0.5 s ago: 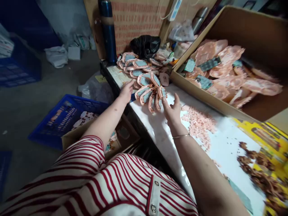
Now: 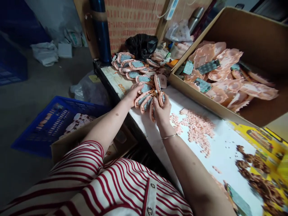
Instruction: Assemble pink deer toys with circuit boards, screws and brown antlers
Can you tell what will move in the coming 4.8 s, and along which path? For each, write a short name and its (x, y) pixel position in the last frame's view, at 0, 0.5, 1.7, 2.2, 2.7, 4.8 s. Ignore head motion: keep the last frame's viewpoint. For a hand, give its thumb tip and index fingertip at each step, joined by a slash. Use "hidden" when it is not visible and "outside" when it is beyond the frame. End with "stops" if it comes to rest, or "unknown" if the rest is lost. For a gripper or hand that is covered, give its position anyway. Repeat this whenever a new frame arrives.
fanned bunch of pink deer toys: (151, 95) (144, 104) (110, 135) (108, 141) (115, 143) hidden
left hand: (144, 84)/(144, 83) (134, 96)/(137, 91) (100, 135)/(104, 132) (108, 142)/(105, 137) unknown

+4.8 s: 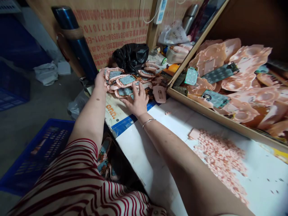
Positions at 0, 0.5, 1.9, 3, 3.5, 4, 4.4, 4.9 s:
stacked bunch of pink deer toys: (122, 83) (124, 86) (107, 134) (59, 202) (66, 209) (67, 199) (69, 198) (73, 194)
left hand: (106, 69)/(112, 70) (112, 76)/(118, 75) (93, 139)/(99, 128) (56, 211)/(64, 198) (68, 212)/(67, 197) (77, 208)/(74, 198) (75, 205)/(74, 206) (73, 208)/(72, 199)
right hand: (122, 99)/(132, 84) (123, 99)/(131, 85) (114, 155)/(118, 136) outside/(60, 211) outside outside/(103, 212) (108, 214)/(107, 201) outside/(133, 193)

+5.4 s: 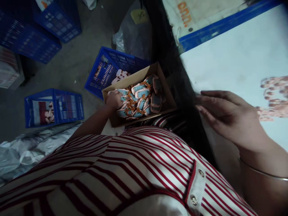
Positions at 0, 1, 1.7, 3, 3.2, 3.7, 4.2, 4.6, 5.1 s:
small bunch of pink deer toys: outside outside outside outside outside outside outside (131, 58) (143, 92)
right hand: (197, 107)/(194, 96) (204, 76)/(202, 69) (205, 76)/(203, 69) (205, 76)/(202, 70) (206, 75)/(202, 70) (207, 74)/(200, 71) (208, 75)/(199, 74) (207, 79)/(201, 75) (209, 78)/(203, 75)

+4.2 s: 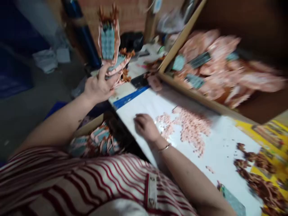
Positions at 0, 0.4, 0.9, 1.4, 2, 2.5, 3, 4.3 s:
small bunch of pink deer toys: (112, 51) (87, 116) (105, 137) (105, 138) (105, 133) hidden hidden hidden
pink deer toy: (154, 82) (154, 82) (154, 82) (154, 82) (154, 82) (154, 82) (156, 79) (86, 145)
left hand: (113, 88)/(118, 74) (90, 145)/(95, 132) (105, 154)/(111, 143) (107, 144)/(105, 137) (108, 131)/(104, 124) (136, 91)/(141, 84) (154, 87)/(160, 88) (89, 143)/(89, 139)
right hand: (137, 121)/(133, 121) (138, 122)/(135, 120) (139, 122)/(136, 120) (139, 122)/(137, 120) (140, 121)/(137, 119) (137, 120)/(134, 120) (138, 119)/(134, 119) (141, 121)/(139, 120)

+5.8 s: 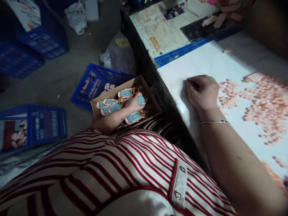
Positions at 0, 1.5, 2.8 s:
pink deer toy: (141, 100) (135, 99) (118, 105)
left hand: (143, 106)/(139, 92) (135, 108)/(133, 102) (121, 111)/(117, 101)
right hand: (188, 83)/(184, 82) (189, 83)/(185, 80) (192, 86)/(190, 81)

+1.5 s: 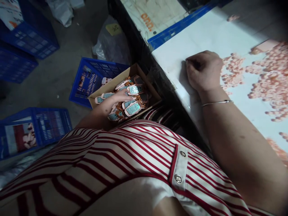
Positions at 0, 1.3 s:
pink deer toy: (133, 90) (116, 99)
left hand: (133, 99)/(131, 94) (120, 104)/(115, 95)
right hand: (187, 64)/(183, 62) (191, 67)/(189, 62)

